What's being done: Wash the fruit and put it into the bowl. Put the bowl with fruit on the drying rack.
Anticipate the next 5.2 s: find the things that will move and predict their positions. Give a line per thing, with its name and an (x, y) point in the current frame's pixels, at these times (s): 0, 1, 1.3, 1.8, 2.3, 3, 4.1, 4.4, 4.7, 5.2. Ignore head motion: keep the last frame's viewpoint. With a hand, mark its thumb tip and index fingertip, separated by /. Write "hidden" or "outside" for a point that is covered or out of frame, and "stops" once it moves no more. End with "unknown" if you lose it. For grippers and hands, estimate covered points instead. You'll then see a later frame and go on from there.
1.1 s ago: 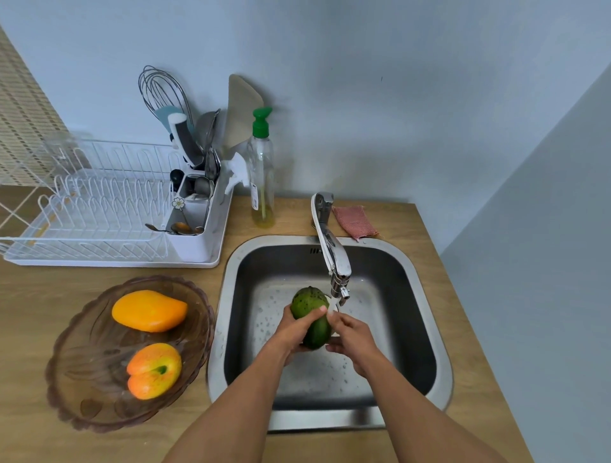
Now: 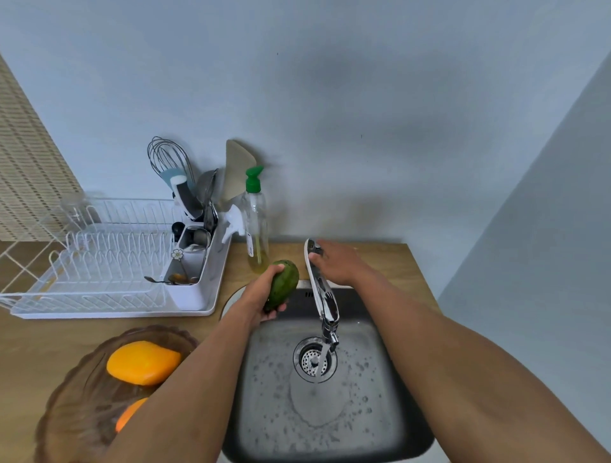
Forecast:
green avocado: (281, 284) (282, 297) (272, 292) (261, 296) (271, 291) (232, 300) (82, 412) (90, 423) (88, 423) (84, 424)
left hand: (284, 268)/(288, 288) (287, 284)/(288, 302) (273, 279)/(283, 295) (255, 281)/(274, 302) (253, 293)/(271, 303) (212, 303)/(226, 315) (80, 419)/(87, 407) (95, 419)/(73, 428) (94, 404)/(78, 401) (57, 381)/(36, 402)
right hand: (309, 254)/(316, 247) (314, 261)/(311, 260) (296, 251)/(293, 254) (276, 272)/(270, 275) (268, 267)/(270, 265) (228, 275)/(236, 283) (73, 383)/(81, 362) (92, 375)/(99, 367) (111, 351)/(103, 357) (150, 330)/(144, 334)

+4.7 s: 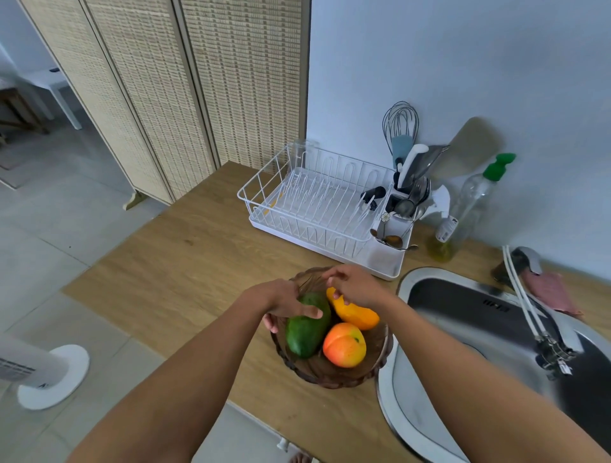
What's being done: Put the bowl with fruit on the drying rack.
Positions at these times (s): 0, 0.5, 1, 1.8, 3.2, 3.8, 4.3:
green avocado: (307, 326) (304, 325) (305, 324) (297, 315) (298, 170) (324, 164) (326, 164)
brown scalloped glass bowl: (331, 328) (331, 328) (331, 329) (316, 338) (305, 190) (327, 185) (329, 183)
yellow-orange mango: (354, 311) (354, 311) (355, 311) (346, 347) (325, 203) (342, 194) (342, 194)
red-yellow peach: (344, 345) (344, 345) (345, 349) (304, 363) (284, 194) (308, 186) (309, 185)
left hand: (323, 316)/(298, 305) (293, 285)/(279, 293) (274, 312)/(265, 320) (259, 334)/(256, 343) (260, 163)/(257, 171) (294, 160)/(294, 165) (299, 158)/(295, 171)
right hand: (332, 280)/(324, 281) (362, 275)/(354, 276) (381, 293)/(374, 293) (365, 310)/(369, 318) (361, 193)/(359, 202) (373, 191)/(374, 196) (371, 185)/(375, 193)

